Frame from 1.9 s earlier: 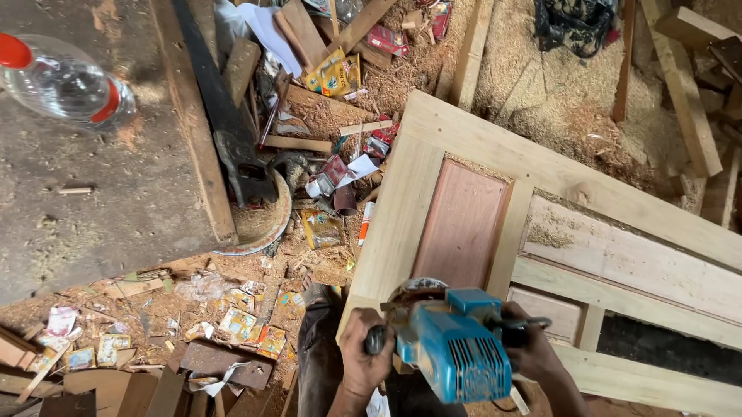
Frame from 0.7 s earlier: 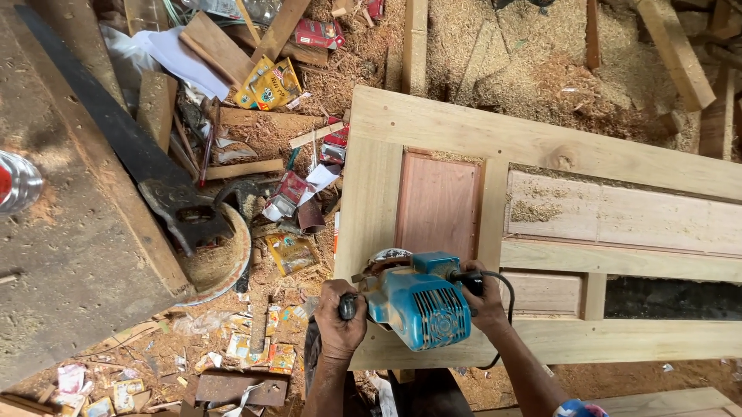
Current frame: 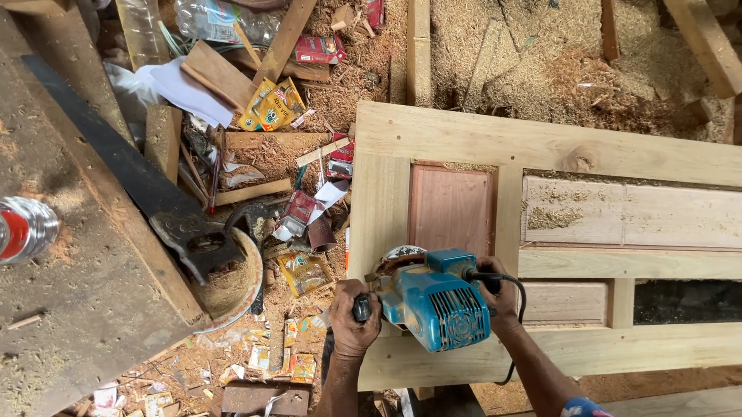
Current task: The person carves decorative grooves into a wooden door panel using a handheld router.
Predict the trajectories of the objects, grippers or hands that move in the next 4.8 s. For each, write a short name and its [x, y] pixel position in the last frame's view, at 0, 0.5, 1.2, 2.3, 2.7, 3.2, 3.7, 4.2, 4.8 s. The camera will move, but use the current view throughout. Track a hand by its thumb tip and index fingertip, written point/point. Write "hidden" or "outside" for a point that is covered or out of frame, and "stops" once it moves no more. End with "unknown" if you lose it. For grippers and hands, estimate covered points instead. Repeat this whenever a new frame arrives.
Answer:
blue handheld wood router: [434, 301] [435, 274] [438, 253] [436, 224] [436, 212] [438, 200] [437, 190] [441, 172] [444, 150]
left hand: [370, 294]/[365, 290] [373, 265]/[368, 261] [278, 214]/[277, 202] [230, 174]/[209, 159] [211, 173]/[210, 159] [215, 174]/[219, 170] [275, 188]/[272, 168] [394, 180]/[364, 150] [385, 119]/[375, 119]
right hand: [473, 277]/[473, 268] [481, 259]/[475, 239] [483, 227]/[484, 219] [481, 206]/[486, 201] [483, 195]/[487, 192] [480, 185]/[485, 185] [482, 180]/[480, 179] [485, 162]/[491, 163] [484, 145]/[491, 146]

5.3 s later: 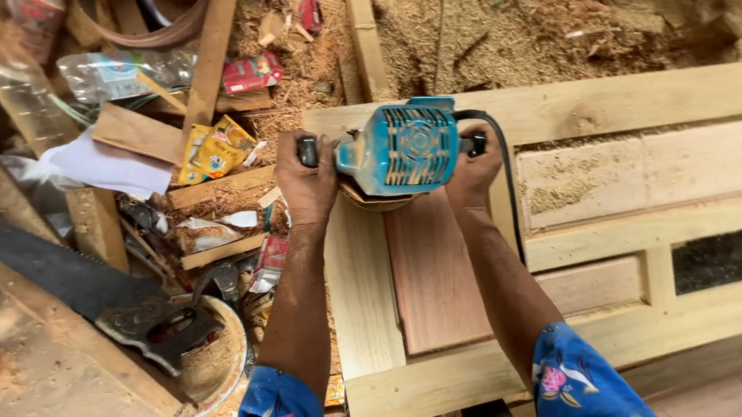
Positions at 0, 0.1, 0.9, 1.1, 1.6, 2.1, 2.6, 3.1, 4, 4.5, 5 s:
blue handheld wood router: [398, 151] [394, 152] [414, 149] [427, 146] [457, 140] [502, 134] [517, 133] [511, 135] [507, 189] [513, 228] [519, 267]
left hand: [327, 139]/[316, 139] [324, 140]/[314, 141] [341, 159]/[333, 163] [356, 158]/[348, 162] [387, 150]/[375, 151] [426, 141]/[415, 144] [444, 138]/[432, 140] [441, 141]/[429, 141] [442, 189]/[433, 192] [453, 226]/[442, 229] [456, 261]/[445, 265]
right hand: [464, 142]/[459, 137] [460, 143]/[456, 138] [466, 118]/[469, 110] [472, 116]/[476, 110] [487, 108]/[495, 100] [531, 107]/[543, 98] [547, 110]/[558, 102] [552, 108]/[558, 101] [552, 170]/[554, 161] [556, 202]/[555, 197] [561, 240]/[562, 234]

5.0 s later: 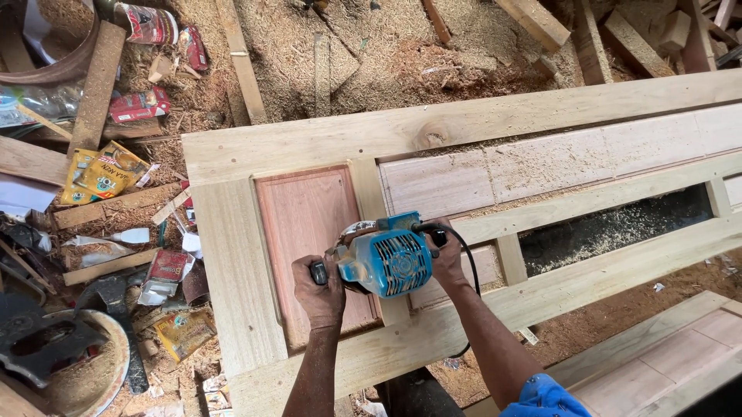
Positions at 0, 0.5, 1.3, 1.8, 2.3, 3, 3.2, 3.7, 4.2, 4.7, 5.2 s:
blue handheld wood router: [385, 259] [392, 292] [397, 333] [407, 336] [360, 349] [303, 374] [291, 378] [287, 381] [279, 335] [312, 325] [436, 325]
left hand: [327, 257]/[318, 261] [335, 288]/[325, 294] [343, 325]/[332, 325] [352, 321]/[342, 321] [304, 336]/[292, 337] [244, 369]/[233, 373] [234, 375]/[222, 378] [229, 374]/[218, 374] [219, 330]/[209, 332] [250, 328]/[247, 326] [385, 323]/[383, 323]
right hand: [424, 235]/[422, 229] [434, 264]/[432, 263] [438, 307]/[439, 310] [445, 318]/[444, 313] [406, 328]/[403, 322] [353, 339]/[355, 336] [341, 337]/[346, 339] [341, 339]/[342, 340] [330, 297]/[333, 298] [363, 289]/[372, 292] [478, 295]/[482, 292]

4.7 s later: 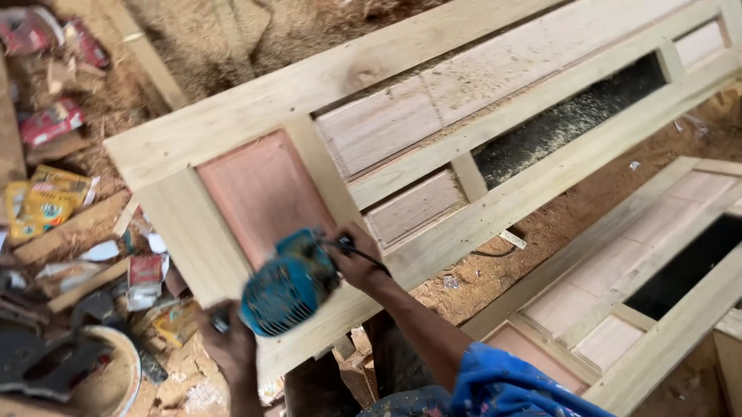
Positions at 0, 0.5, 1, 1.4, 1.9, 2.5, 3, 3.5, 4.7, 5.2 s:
blue handheld wood router: [288, 287] [405, 257] [394, 253] [388, 246] [372, 220] [371, 209] [397, 197] [427, 179] [464, 160] [468, 166]
left hand: [234, 305]/[230, 303] [357, 267]/[354, 268] [346, 268]/[345, 268] [340, 261]/[340, 262] [327, 238]/[323, 241] [327, 238]/[325, 238] [359, 224]/[356, 227] [386, 204]/[384, 204] [420, 169]/[418, 169] [423, 175]/[421, 175]
right hand: [323, 243]/[333, 244] [438, 220]/[440, 216] [423, 214]/[425, 213] [415, 206]/[418, 205] [403, 182]/[405, 180] [399, 171]/[400, 167] [421, 156]/[424, 154] [450, 144]/[455, 143] [491, 136]/[491, 133] [497, 145]/[498, 144]

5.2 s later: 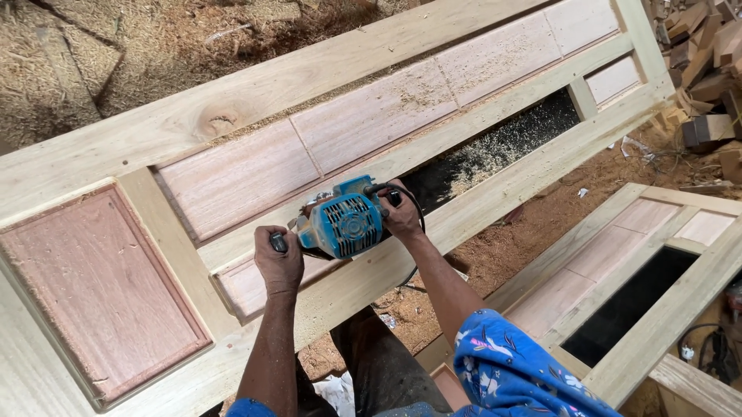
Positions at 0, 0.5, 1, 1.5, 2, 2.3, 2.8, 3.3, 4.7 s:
blue handheld wood router: [342, 220] [357, 250] [364, 261] [350, 271] [322, 292] [301, 303] [277, 321] [247, 342] [203, 302]
left hand: [285, 233]/[282, 233] [301, 258]/[298, 258] [310, 267]/[305, 266] [296, 277]/[290, 275] [264, 300]/[258, 299] [246, 314]/[239, 313] [223, 335]/[217, 337] [196, 360]/[187, 362] [147, 317]/[140, 321]
right hand: [381, 195]/[380, 194] [396, 225]/[394, 223] [401, 238]/[399, 235] [391, 248]/[389, 247] [362, 261]/[362, 258] [343, 269]/[342, 265] [320, 278]/[323, 278] [290, 294]/[293, 293] [252, 258]/[258, 255]

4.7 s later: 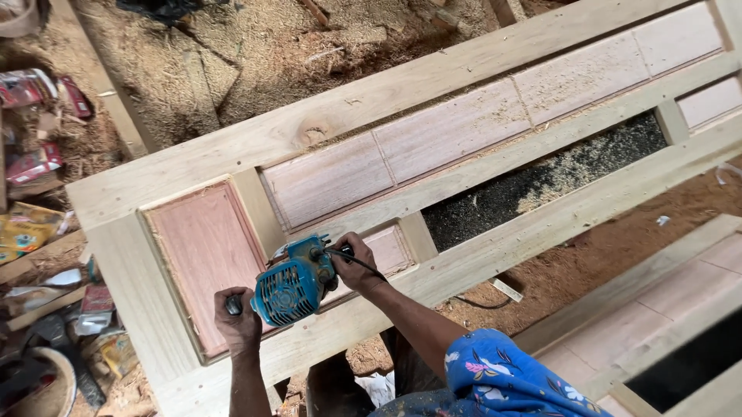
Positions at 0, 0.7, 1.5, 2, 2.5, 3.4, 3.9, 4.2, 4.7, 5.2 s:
blue handheld wood router: [291, 285] [436, 290] [506, 221] [470, 96] [467, 81] [405, 105] [357, 122] [333, 131] [294, 143] [251, 157]
left hand: [247, 291]/[242, 294] [391, 301]/[386, 299] [453, 203]/[450, 202] [422, 92]/[419, 90] [422, 78]/[420, 76] [358, 104]/[355, 102] [307, 122]/[305, 118] [284, 131]/[282, 128] [246, 147]/[243, 143] [206, 163]/[201, 160]
right hand: [333, 252]/[338, 250] [471, 257]/[478, 252] [559, 210]/[563, 203] [514, 81]/[518, 76] [506, 72]/[508, 66] [445, 94]/[447, 89] [399, 107]/[402, 104] [376, 113]/[380, 110] [340, 126]/[343, 122] [299, 132]/[301, 128]

